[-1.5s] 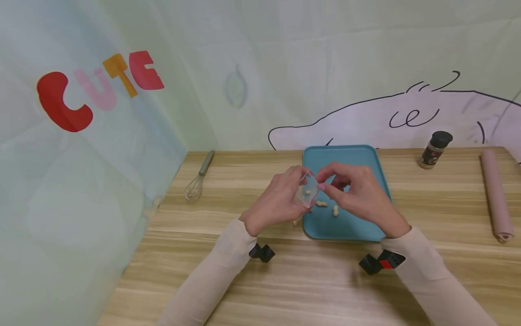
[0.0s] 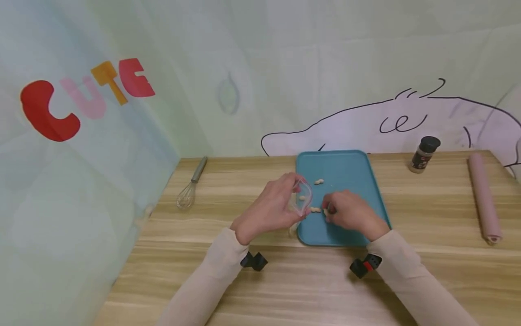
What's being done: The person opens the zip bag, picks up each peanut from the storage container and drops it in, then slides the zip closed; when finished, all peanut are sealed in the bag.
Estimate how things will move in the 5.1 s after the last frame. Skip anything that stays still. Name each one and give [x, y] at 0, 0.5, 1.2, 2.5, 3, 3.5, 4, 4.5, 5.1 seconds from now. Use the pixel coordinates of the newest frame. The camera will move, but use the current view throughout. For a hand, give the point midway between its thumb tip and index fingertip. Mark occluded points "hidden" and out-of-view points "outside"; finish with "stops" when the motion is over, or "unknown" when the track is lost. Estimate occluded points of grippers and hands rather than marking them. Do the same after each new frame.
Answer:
peanut in shell: [326, 212] [326, 196] [316, 187] hidden hidden hidden hidden hidden hidden
right hand: [314, 213] [315, 199] [305, 188] [311, 174] [308, 178] [306, 182] [309, 177] [305, 182] [300, 190]

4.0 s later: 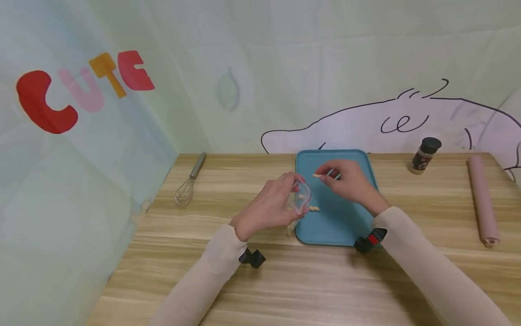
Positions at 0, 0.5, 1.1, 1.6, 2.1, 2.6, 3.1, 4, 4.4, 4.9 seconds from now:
peanut in shell: [314, 208] [314, 208] [314, 208] [314, 208] [312, 208] [312, 208] [311, 192] [300, 184] hidden hidden
right hand: [309, 176] [305, 181] [299, 189] [304, 195] [303, 206] [303, 207] [304, 193] [293, 185] [290, 186] [296, 179]

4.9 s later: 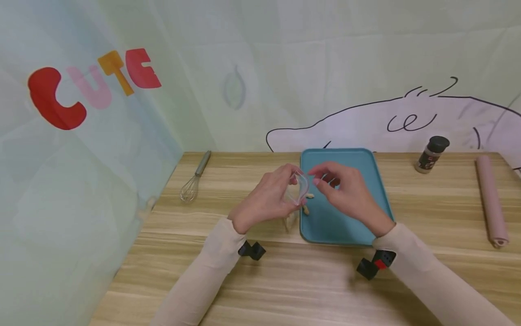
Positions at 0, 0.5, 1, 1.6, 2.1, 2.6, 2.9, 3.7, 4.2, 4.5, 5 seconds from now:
peanut in shell: [310, 196] [310, 196] [310, 195] [311, 196] [315, 187] [313, 176] [314, 173] hidden hidden hidden hidden
right hand: [302, 177] [305, 180] [301, 193] [301, 195] [304, 187] [305, 176] [306, 173] [301, 181] [302, 190] [298, 201] [295, 208]

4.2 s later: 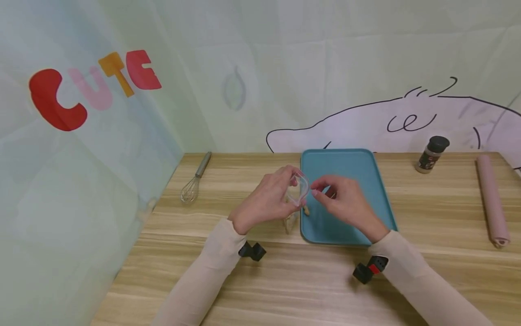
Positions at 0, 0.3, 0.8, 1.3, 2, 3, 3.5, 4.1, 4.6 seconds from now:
peanut in shell: [307, 210] [307, 210] [307, 211] [307, 211] [316, 187] hidden hidden hidden hidden
left hand: [293, 191] [292, 190] [294, 191] [293, 192] [294, 192] [294, 192] [290, 186] [285, 179] [294, 180]
right hand: [302, 190] [298, 201] [295, 208] [296, 209] [305, 188] [296, 183] [297, 186] [287, 196] [301, 185]

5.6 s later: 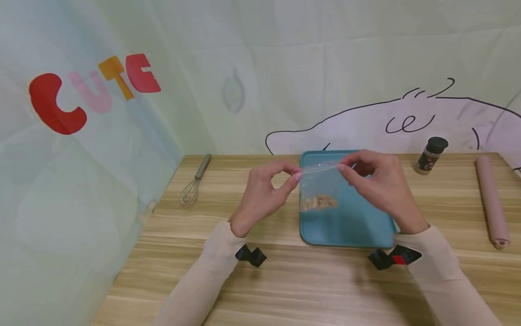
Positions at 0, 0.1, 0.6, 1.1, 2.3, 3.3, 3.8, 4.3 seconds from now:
clear zip bag: [319, 188] [318, 187] [317, 192] [314, 200] [311, 204] [315, 196] [317, 190] [313, 187]
left hand: [291, 175] [290, 175] [291, 178] [299, 184] [302, 188] [294, 182] [287, 177] [279, 172]
right hand: [329, 168] [328, 169] [326, 172] [315, 181] [309, 188] [324, 174] [330, 170] [325, 167]

